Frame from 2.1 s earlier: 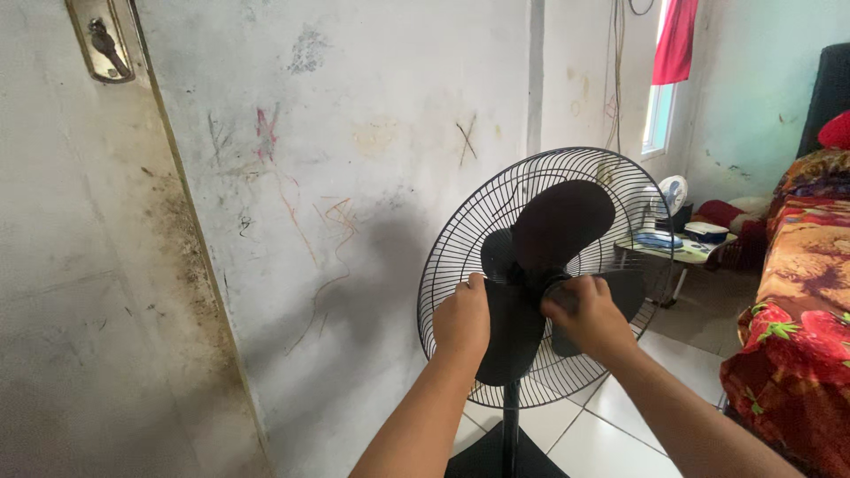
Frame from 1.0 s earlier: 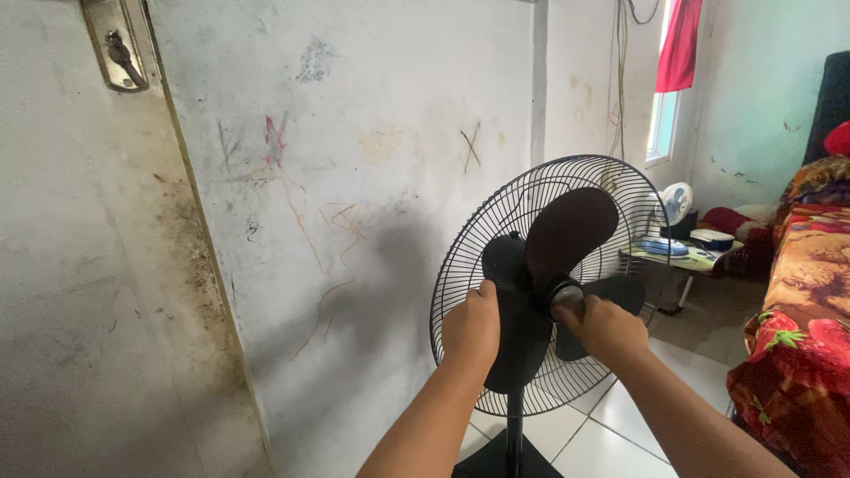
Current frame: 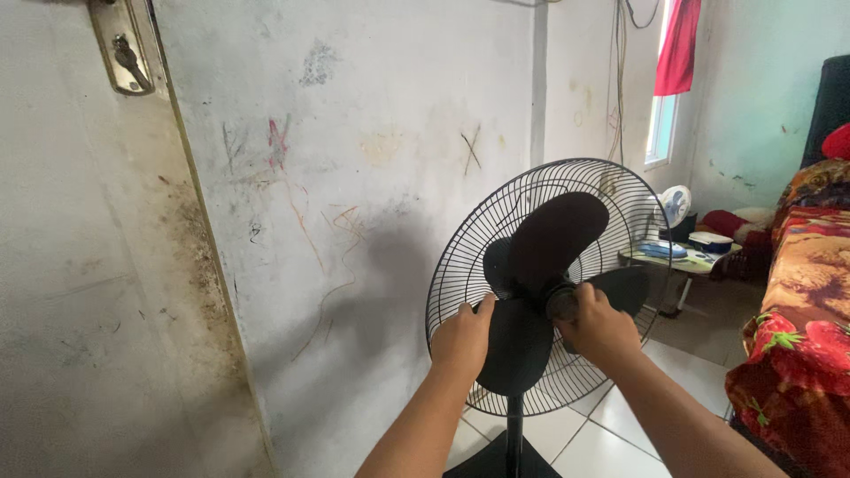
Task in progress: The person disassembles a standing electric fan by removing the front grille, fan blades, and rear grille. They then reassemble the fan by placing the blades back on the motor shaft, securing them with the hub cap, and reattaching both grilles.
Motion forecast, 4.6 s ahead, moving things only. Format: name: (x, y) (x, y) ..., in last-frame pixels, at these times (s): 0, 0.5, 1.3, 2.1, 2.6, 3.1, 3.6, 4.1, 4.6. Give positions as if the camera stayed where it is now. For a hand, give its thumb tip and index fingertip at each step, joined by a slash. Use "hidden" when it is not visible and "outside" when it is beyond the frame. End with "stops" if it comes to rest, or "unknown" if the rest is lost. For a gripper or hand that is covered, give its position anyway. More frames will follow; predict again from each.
right hand: (557, 320)/(583, 291) (560, 324)/(580, 301) (562, 321)/(582, 297) (562, 322)/(574, 294) (562, 293)/(572, 327) (560, 314)/(579, 294) (561, 317)/(583, 291) (559, 294)/(572, 331) (558, 323)/(572, 299)

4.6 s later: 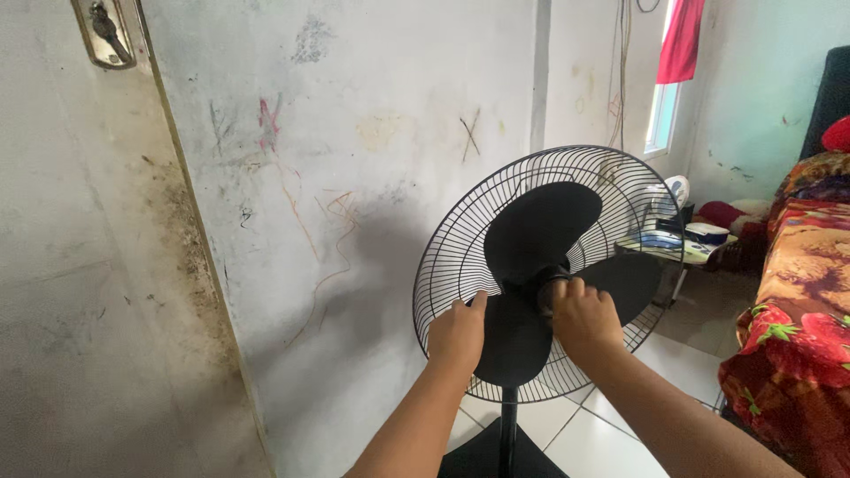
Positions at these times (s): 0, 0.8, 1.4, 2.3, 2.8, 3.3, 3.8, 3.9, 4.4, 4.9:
left hand: (468, 320)/(479, 290) (480, 323)/(493, 292) (484, 323)/(497, 293) (481, 322)/(494, 291) (475, 326)/(491, 291) (540, 269)/(500, 260) (523, 267)/(514, 286) stops
right hand: (556, 313)/(571, 288) (573, 309)/(570, 283) (562, 309)/(585, 281) (563, 290)/(580, 303) (556, 304)/(586, 292) (565, 291)/(582, 297) (553, 296)/(577, 285) (548, 299)/(573, 287) (546, 304)/(560, 286) (573, 288)/(575, 286)

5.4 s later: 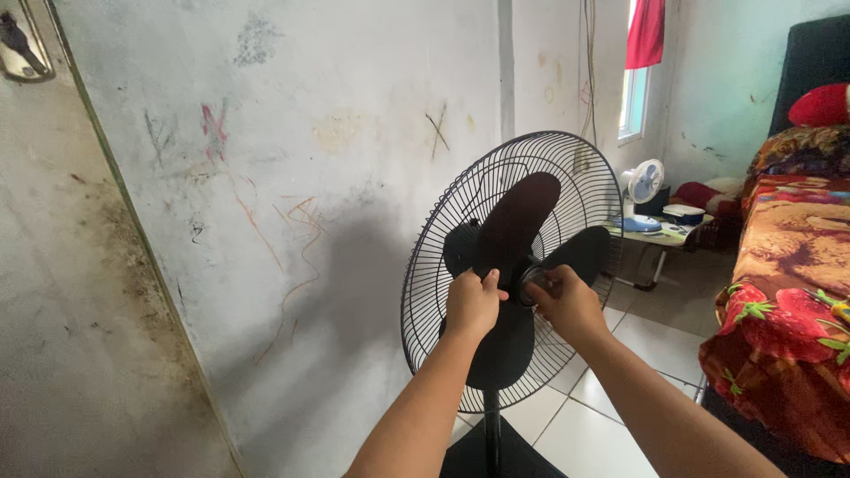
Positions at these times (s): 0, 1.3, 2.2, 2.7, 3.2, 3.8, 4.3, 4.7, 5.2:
left hand: (496, 271)/(496, 280) (496, 276)/(496, 287) (477, 277)/(468, 280) (472, 289)/(449, 241) (504, 397)/(462, 386) (478, 335)/(458, 327) (469, 292)/(431, 245) (482, 262)/(473, 260) (482, 266)/(471, 282)
right hand: (529, 287)/(548, 279) (529, 287)/(549, 279) (602, 320)/(604, 292) (670, 338)/(666, 298) (671, 329)/(670, 287) (657, 325)/(654, 286) (577, 325)/(576, 296) (532, 302)/(561, 283) (530, 304)/(550, 284)

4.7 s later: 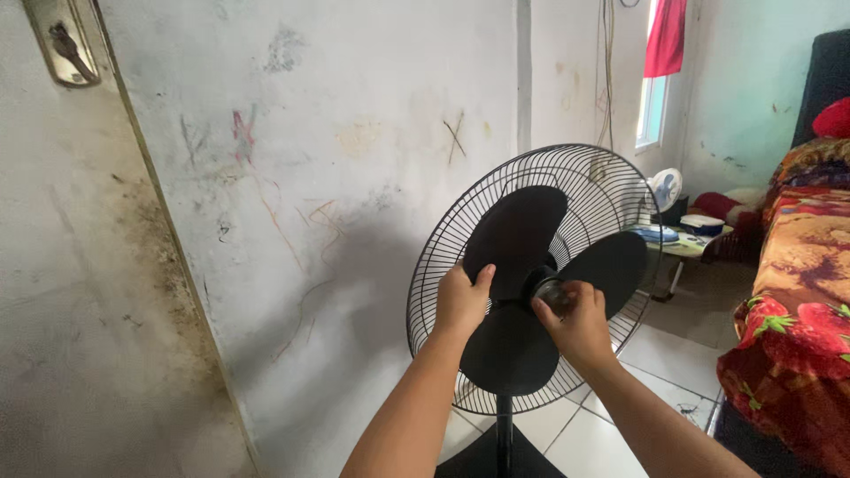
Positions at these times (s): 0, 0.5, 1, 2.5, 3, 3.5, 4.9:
round fan hub cap: (551, 296) (546, 292) (544, 291) (509, 295) stops
black three-blade fan propeller: (535, 285) (532, 284) (529, 282) (496, 285) stops
left hand: (493, 265)/(485, 263) (493, 268)/(482, 284) (490, 264)/(478, 282) (753, 426)/(781, 372) outside outside outside
right hand: (541, 305)/(569, 288) (539, 306)/(559, 288) (536, 306)/(550, 286) outside outside outside outside

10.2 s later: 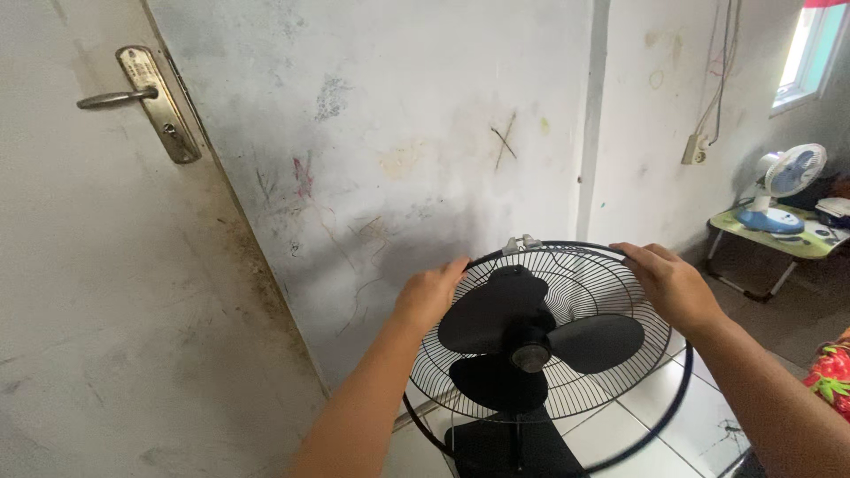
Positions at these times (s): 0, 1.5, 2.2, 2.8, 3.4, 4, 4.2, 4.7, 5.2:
black grille rim ring with clamp: (546, 360) (546, 329) (545, 326) (535, 326) (530, 324) (526, 321) (526, 318) stops
left hand: (462, 275)/(463, 260) (409, 310)/(413, 282) (398, 329)/(398, 310) (468, 283)/(449, 255) (525, 252)/(518, 238) (527, 254)/(518, 237) (528, 252)/(519, 236) (527, 249)/(512, 212) (509, 336)/(494, 296)
right hand: (627, 267)/(615, 249) (557, 259)/(545, 237) (556, 264)/(542, 238) (560, 266)/(540, 239) (658, 317)/(656, 301) (658, 345)/(653, 331) (658, 342)/(651, 327) (659, 363)/(678, 336) (691, 408)/(716, 373)

